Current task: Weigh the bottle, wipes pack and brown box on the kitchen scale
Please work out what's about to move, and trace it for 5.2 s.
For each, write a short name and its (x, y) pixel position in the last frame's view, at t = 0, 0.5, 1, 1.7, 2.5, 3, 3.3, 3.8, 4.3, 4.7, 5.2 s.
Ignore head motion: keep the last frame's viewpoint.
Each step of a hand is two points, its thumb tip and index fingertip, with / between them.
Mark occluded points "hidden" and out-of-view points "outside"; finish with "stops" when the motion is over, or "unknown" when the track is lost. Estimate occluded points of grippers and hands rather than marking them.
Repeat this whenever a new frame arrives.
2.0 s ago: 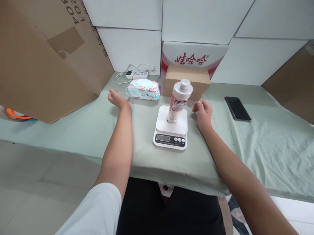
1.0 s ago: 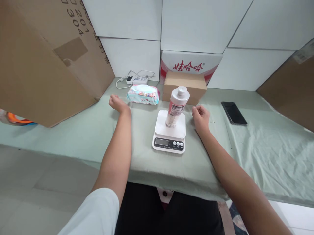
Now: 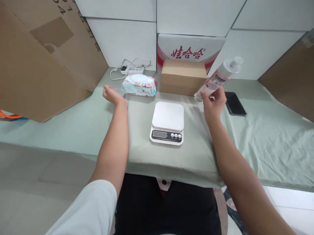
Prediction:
white bottle with pink label: (217, 79) (223, 86) (221, 84) stops
colorful wet wipes pack: (139, 86) (139, 86) (139, 86) (139, 87) (165, 80) (172, 102) (170, 108) (169, 107) (170, 109) (170, 109) (173, 96)
right hand: (201, 91)/(206, 88) (211, 91)/(216, 90) (213, 88)/(233, 77) (136, 96)/(132, 72) (156, 76)/(159, 76) (166, 107)/(164, 85) (166, 117)/(159, 96) (159, 112)/(159, 94) (162, 96)/(162, 91) (158, 117)/(155, 94) (159, 86)/(162, 86)

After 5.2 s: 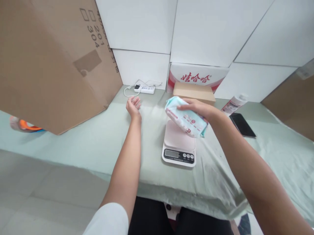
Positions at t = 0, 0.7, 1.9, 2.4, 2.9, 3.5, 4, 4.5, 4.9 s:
colorful wet wipes pack: (186, 117) (154, 103) (154, 103) (154, 103) (154, 102) (154, 101) (156, 101) stops
small brown cardboard box: (194, 95) (194, 95) hidden hidden (192, 123) (191, 124) (191, 124) (191, 124) (207, 110)
left hand: (129, 99)/(134, 97) (127, 99)/(132, 96) (131, 97)/(135, 96) (145, 98)/(142, 95) unknown
right hand: (175, 108)/(174, 107) (149, 99)/(152, 93) unknown

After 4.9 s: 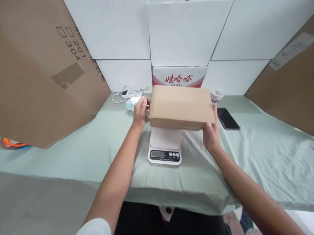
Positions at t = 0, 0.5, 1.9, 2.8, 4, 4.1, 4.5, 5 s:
colorful wet wipes pack: (137, 104) (137, 104) (142, 103) (167, 129) (166, 129) (166, 130) (155, 106) (140, 105)
small brown cardboard box: (182, 108) (178, 95) stops
left hand: (146, 97)/(150, 105) (159, 91)/(161, 88) (133, 91)/(132, 98) (146, 134)/(149, 128) (145, 136)/(148, 128) (145, 135)/(149, 129) (135, 107)/(139, 105) (127, 107)/(130, 104)
right hand: (207, 123)/(214, 103) (196, 96)/(196, 87) (143, 111)/(150, 98) (172, 138)/(181, 119) (175, 140)/(181, 118) (174, 141)/(180, 119) (165, 118)/(166, 100) (150, 112)/(146, 98)

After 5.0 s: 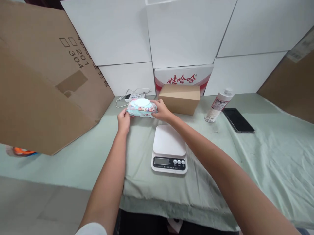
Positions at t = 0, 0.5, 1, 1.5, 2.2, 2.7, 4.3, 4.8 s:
white bottle with pink label: (218, 106) (218, 106) (218, 106) (216, 106) (169, 125) (171, 123) (222, 107) (224, 107)
left hand: (130, 111)/(132, 108) (127, 115)/(128, 109) (129, 116)/(129, 109) (124, 117)/(123, 108) (149, 124)/(151, 126) (152, 129)/(152, 131) (152, 129)/(152, 131) (126, 112)/(125, 110)
right hand: (153, 116)/(149, 101) (180, 109)/(179, 110) (220, 84)/(220, 85) (208, 113)/(213, 109) (167, 138)/(167, 128) (194, 121)/(193, 115) (212, 115)/(219, 110) (200, 112)/(203, 112)

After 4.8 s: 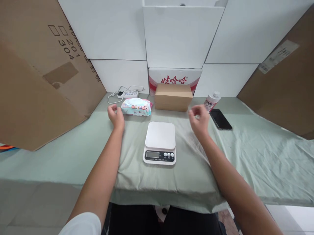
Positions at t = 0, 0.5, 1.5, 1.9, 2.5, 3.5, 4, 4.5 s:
colorful wet wipes pack: (136, 107) (136, 107) (161, 127) (161, 128) (161, 128) (141, 106) stops
small brown cardboard box: (173, 97) (173, 97) (173, 97) (173, 97) (173, 97) (173, 97) (179, 96) (174, 84)
left hand: (119, 109)/(117, 106) (127, 106)/(128, 105) (140, 131)/(141, 124) (137, 130)/(138, 121) (146, 131)/(147, 122) (124, 105)/(125, 101) (161, 93)/(159, 91) (138, 93)/(134, 79)
right hand: (188, 110)/(191, 110) (143, 115)/(147, 100) (167, 138)/(172, 117) (172, 136)/(180, 110) (169, 139)/(171, 116) (148, 114)/(147, 98) (190, 92)/(199, 89) (184, 97)/(200, 75)

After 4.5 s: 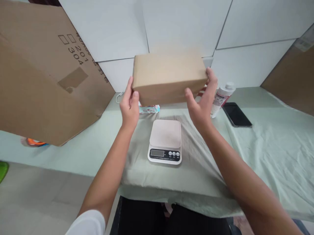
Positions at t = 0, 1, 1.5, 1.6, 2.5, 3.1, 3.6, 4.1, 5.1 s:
white bottle with pink label: (220, 101) (220, 101) (220, 101) (220, 101) (220, 101) (220, 101) (220, 101) (202, 97) (166, 117)
small brown cardboard box: (169, 79) (165, 117) (165, 118) (165, 117) (180, 89) (181, 92) stops
left hand: (137, 92)/(133, 77) (134, 129)/(131, 116) (133, 129)/(138, 123) (134, 129)/(139, 124) unknown
right hand: (187, 92)/(206, 65) (184, 129)/(191, 114) (188, 128)/(191, 116) (188, 128)/(192, 116) (196, 93)/(198, 85) (195, 89)/(199, 82) (208, 103)/(230, 91) (190, 110)/(197, 101) (211, 106)/(209, 106)

